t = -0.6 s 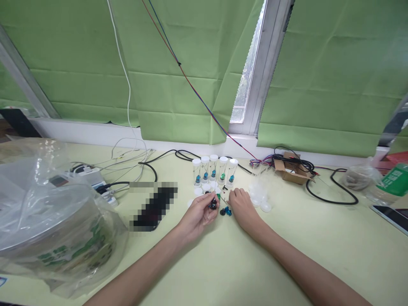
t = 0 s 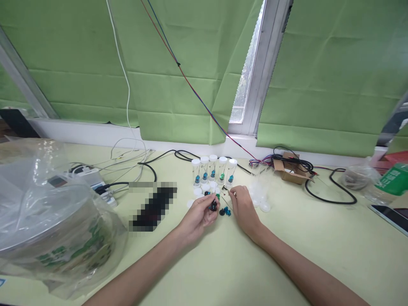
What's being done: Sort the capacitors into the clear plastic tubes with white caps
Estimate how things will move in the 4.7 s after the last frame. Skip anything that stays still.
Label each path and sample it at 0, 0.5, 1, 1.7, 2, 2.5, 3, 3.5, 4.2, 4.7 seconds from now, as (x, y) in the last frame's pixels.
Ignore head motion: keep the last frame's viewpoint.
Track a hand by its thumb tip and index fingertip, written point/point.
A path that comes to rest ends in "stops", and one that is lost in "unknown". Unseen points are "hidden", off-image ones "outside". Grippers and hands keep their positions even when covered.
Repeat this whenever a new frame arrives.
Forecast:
black capacitor: (214, 206) (215, 208) (218, 213) (219, 213) (219, 213) (218, 213) (218, 213) (217, 212) (215, 209) (215, 209)
left hand: (218, 194)/(217, 202) (219, 195)/(219, 206) (224, 201)/(224, 210) (223, 200)/(223, 211) (223, 200)/(223, 210) (223, 201)/(222, 211) (223, 200)/(222, 210) (223, 198)/(221, 212) (220, 195)/(218, 207) (219, 196)/(218, 205)
right hand: (232, 193)/(229, 197) (235, 202)/(230, 193) (233, 205)/(228, 201) (232, 205)/(227, 203) (231, 206)/(227, 201) (230, 208)/(226, 202) (230, 208)/(226, 202) (231, 208)/(226, 207) (232, 206)/(228, 206) (230, 207)/(228, 212)

